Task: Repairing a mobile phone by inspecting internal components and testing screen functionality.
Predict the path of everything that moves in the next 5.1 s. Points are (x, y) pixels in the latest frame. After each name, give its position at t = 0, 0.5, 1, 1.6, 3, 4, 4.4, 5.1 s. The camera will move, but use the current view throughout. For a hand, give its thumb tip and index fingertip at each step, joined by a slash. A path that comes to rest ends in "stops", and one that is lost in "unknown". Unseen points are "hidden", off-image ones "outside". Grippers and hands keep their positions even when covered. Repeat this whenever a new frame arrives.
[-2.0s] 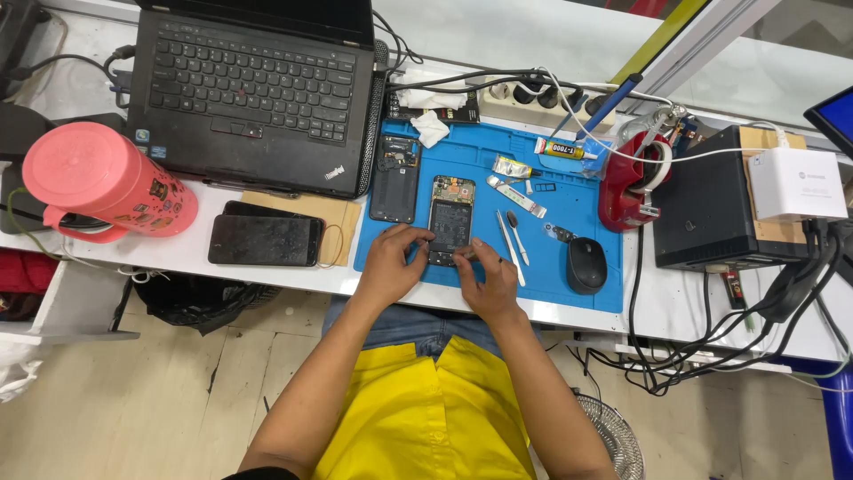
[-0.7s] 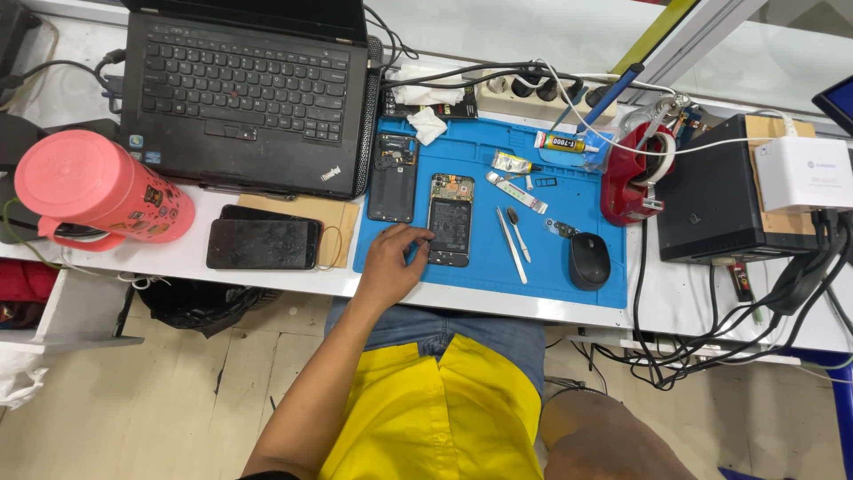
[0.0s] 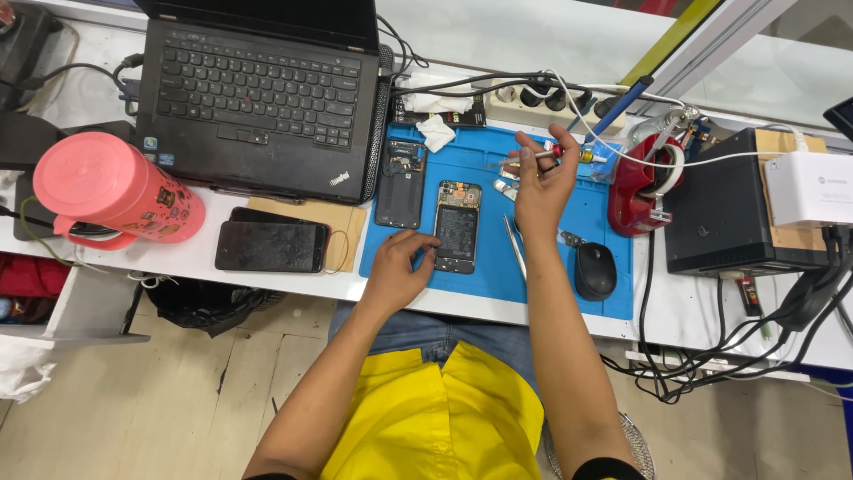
silver precision screwdriver with red cap: (536, 156) (498, 158) (492, 157) (500, 153) (480, 202) (481, 204) (479, 203) (482, 252)
left hand: (431, 252)/(441, 243) (431, 252)/(441, 244) (432, 252)/(441, 244) (428, 246)/(438, 235) (438, 208)/(441, 204) (436, 209)/(442, 205) (436, 209)/(446, 205) (443, 256)/(450, 253)
right hand: (528, 150)/(545, 132) (507, 150)/(511, 149) (500, 149)/(500, 150) (512, 147)/(515, 142) (495, 197)/(501, 184) (501, 201)/(512, 179) (472, 203)/(499, 178) (481, 249)/(515, 224)

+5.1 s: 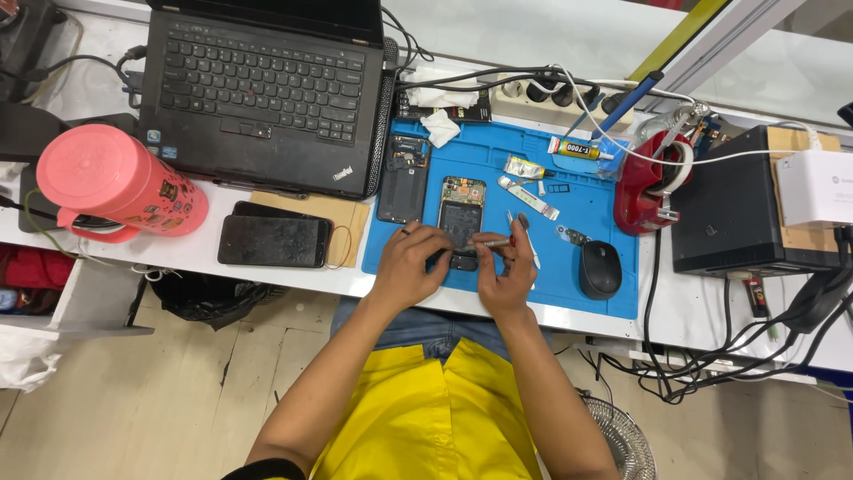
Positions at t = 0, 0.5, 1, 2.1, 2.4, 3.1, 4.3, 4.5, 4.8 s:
silver precision screwdriver with red cap: (485, 245) (478, 254) (473, 255) (454, 246) (457, 244) (456, 248) (455, 244) (454, 245) (463, 244)
left hand: (446, 249)/(453, 246) (438, 264)/(452, 263) (435, 264)/(450, 262) (426, 239)/(439, 228) stops
right hand: (484, 243)/(519, 217) (475, 257)/(499, 232) (472, 260)/(491, 235) (459, 257)/(458, 230) (458, 257)/(461, 231) (455, 257)/(458, 233) (457, 254)/(459, 228) (455, 254)/(454, 231) (463, 250)/(477, 221)

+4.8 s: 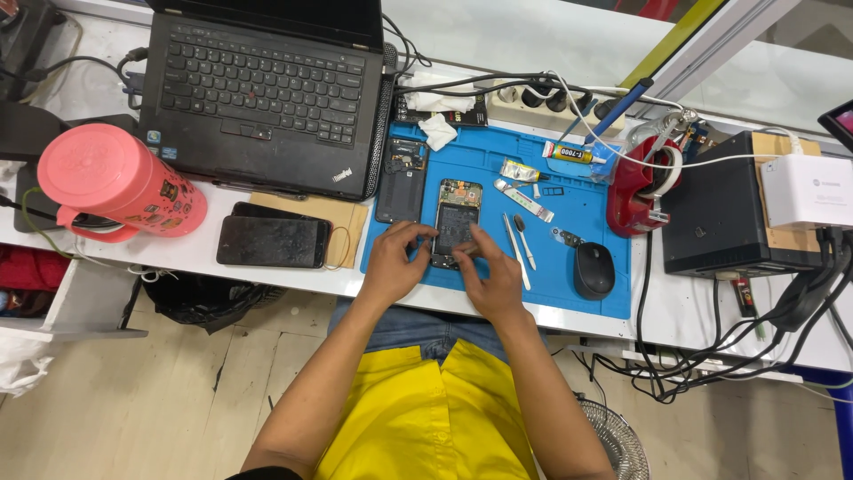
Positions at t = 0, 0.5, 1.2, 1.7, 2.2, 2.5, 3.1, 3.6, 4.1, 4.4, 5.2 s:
silver precision screwdriver with red cap: (461, 247) (527, 152) (506, 137) (507, 137) (499, 189) (482, 221) (471, 227) (474, 227) stops
right hand: (461, 253)/(475, 224) (522, 158)/(559, 132) (509, 142)/(534, 111) (511, 141)/(536, 109) (494, 187)/(526, 170) (477, 217)/(514, 198) (465, 223)/(501, 198) (471, 225)/(508, 200) (477, 226)/(516, 203) (473, 228)/(513, 205) (477, 231)/(518, 210)

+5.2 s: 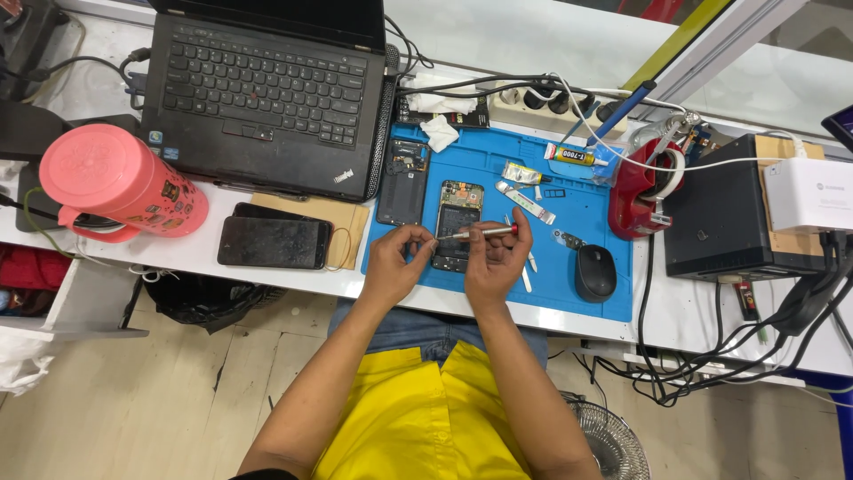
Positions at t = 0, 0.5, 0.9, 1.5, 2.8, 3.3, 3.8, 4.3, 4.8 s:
silver precision screwdriver with red cap: (478, 233) (463, 230) (462, 234) (449, 237) (438, 234) stops
left hand: (432, 241)/(431, 240) (437, 249)/(441, 248) (422, 254)/(436, 255) (421, 255)/(431, 260) (412, 248)/(426, 248) (412, 249)/(427, 247) (418, 250)/(432, 243) stops
right hand: (478, 232)/(520, 210) (459, 237)/(478, 204) (458, 241)/(476, 208) (444, 245)/(453, 215) (436, 245)/(428, 213) (435, 245)/(428, 218) stops

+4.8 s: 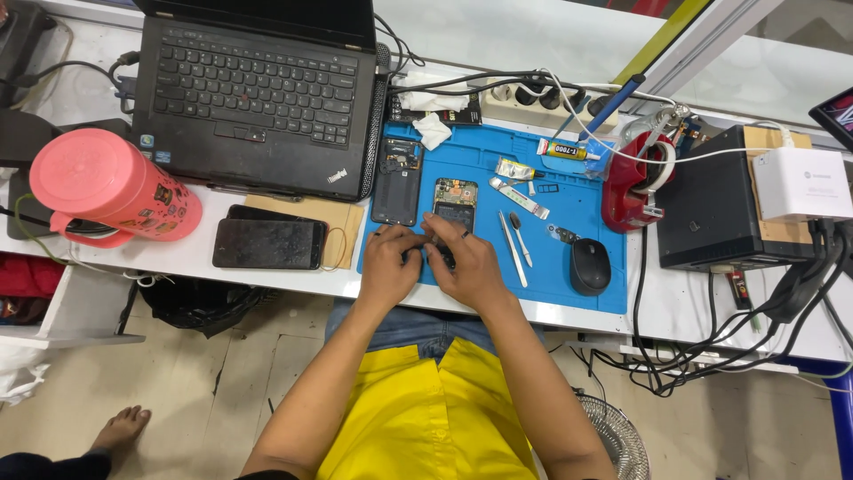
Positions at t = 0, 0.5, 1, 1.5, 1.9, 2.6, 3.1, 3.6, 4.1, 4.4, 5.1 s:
silver precision screwdriver with red cap: (432, 236) hidden hidden hidden (506, 148) (494, 135) (493, 135) (493, 138) (485, 198) stops
left hand: (415, 248)/(427, 243) (414, 249)/(425, 245) (415, 250)/(426, 246) (414, 249)/(426, 244) (411, 250)/(430, 244) (411, 249)/(431, 243) (411, 249)/(431, 244) (411, 247)/(430, 242) (442, 222)/(448, 206) (447, 219)/(451, 211) (443, 218)/(450, 214)
right hand: (429, 246)/(422, 218) (426, 246)/(416, 222) (425, 244)/(419, 222) (428, 244)/(420, 219) (505, 153)/(539, 123) (492, 136)/(516, 107) (495, 136)/(519, 110) (494, 136)/(525, 111) (489, 190)/(527, 164) (483, 195)/(519, 166) (482, 194)/(512, 166)

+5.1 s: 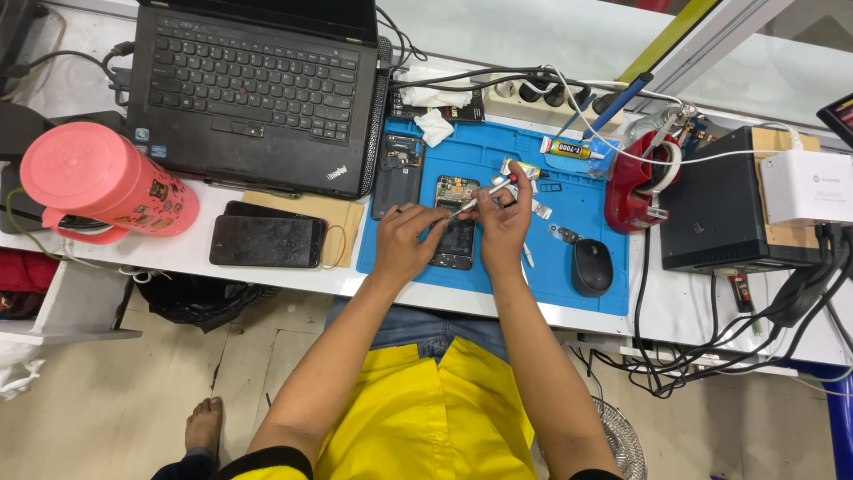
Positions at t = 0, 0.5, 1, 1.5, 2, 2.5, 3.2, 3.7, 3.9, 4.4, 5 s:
silver precision screwdriver with red cap: (481, 197) (488, 199) (485, 202) (482, 212) (489, 235) (492, 253) (487, 256) (485, 255) (485, 255) (481, 255) (480, 248)
left hand: (445, 216)/(452, 213) (442, 215)/(448, 214) (442, 215)/(446, 214) (447, 221)/(448, 220) (457, 248)/(466, 245) (464, 260)/(476, 259) (456, 264)/(474, 265) (456, 264)/(474, 266) (456, 263)/(472, 265) (456, 264)/(472, 258) (439, 241)/(460, 238)
right hand: (484, 192)/(515, 164) (491, 197)/(535, 171) (485, 203)/(529, 177) (469, 213)/(502, 188) (486, 234)/(515, 205) (487, 260)/(512, 235) (490, 258)/(512, 231) (486, 260)/(506, 233) (485, 259)/(504, 233) (478, 267)/(495, 242) (480, 262)/(489, 234)

